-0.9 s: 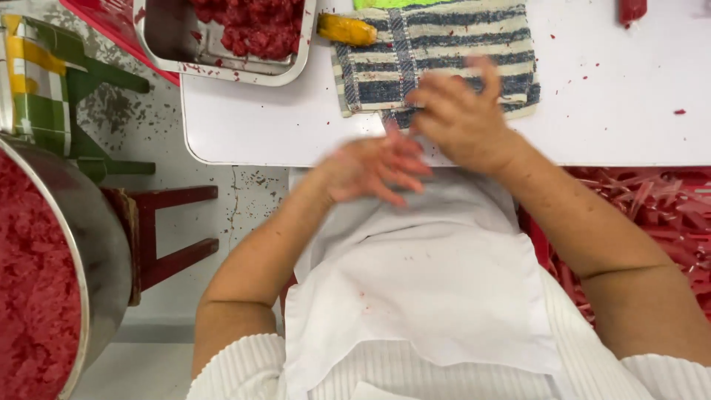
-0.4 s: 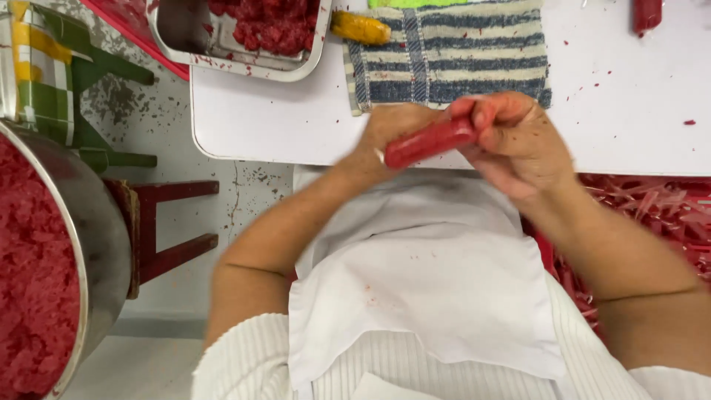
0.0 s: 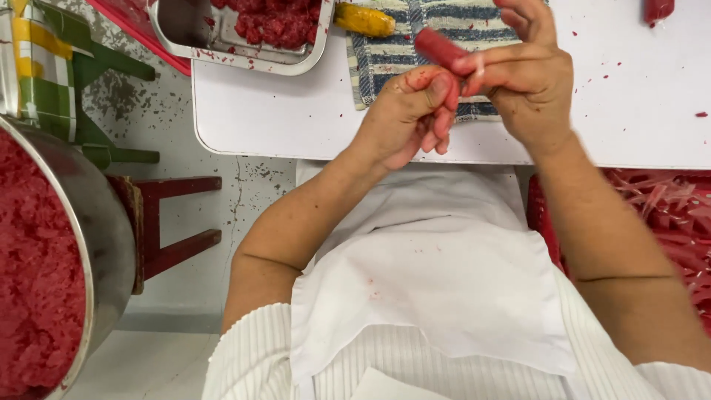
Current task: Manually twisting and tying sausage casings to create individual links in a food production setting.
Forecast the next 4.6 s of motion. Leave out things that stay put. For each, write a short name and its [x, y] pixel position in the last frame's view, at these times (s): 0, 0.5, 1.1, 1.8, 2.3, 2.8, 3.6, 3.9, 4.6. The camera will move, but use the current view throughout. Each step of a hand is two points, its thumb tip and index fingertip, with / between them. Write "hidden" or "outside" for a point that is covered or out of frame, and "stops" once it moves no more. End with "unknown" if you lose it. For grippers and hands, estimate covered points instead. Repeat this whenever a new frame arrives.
red sausage in clear casing: [442, 51] [436, 86] [436, 73] hidden hidden hidden hidden hidden hidden
red sausage with long loose casing end: hidden hidden hidden hidden hidden hidden [495, 103] [481, 110] [458, 86]
left hand: [451, 79]/[451, 105] [461, 101]/[428, 81] [430, 71]/[439, 62] [454, 63]/[460, 56] [455, 69]/[450, 75] [454, 82]/[460, 86] [493, 83]/[500, 101] [479, 88]/[482, 30] [501, 5]/[472, 42]
right hand: [473, 68]/[465, 88] [453, 96]/[438, 79] [427, 68]/[441, 44] [615, 211]/[610, 188] unknown

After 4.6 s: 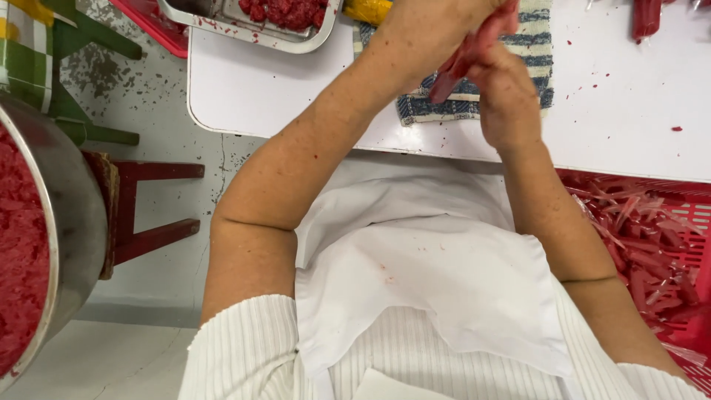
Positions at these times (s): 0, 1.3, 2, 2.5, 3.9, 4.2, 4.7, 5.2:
red sausage with long loose casing end: [457, 70] [378, 89] [301, 119] [254, 131] [455, 60] [442, 62] [457, 48] [444, 76]
left hand: outside/[473, 26] [394, 91]/[355, 103] [305, 119]/[285, 135] [253, 147]/[279, 142] [462, 39]/[482, 25] [458, 7]/[465, 21] [460, 33]/outside [372, 49]/[412, 54]
right hand: [472, 80]/[450, 70] [401, 60]/[408, 84] [347, 82]/[348, 55] outside [457, 47]/[442, 72] [456, 60]/[448, 84] [470, 51]/[447, 70] [445, 63]/[452, 75]

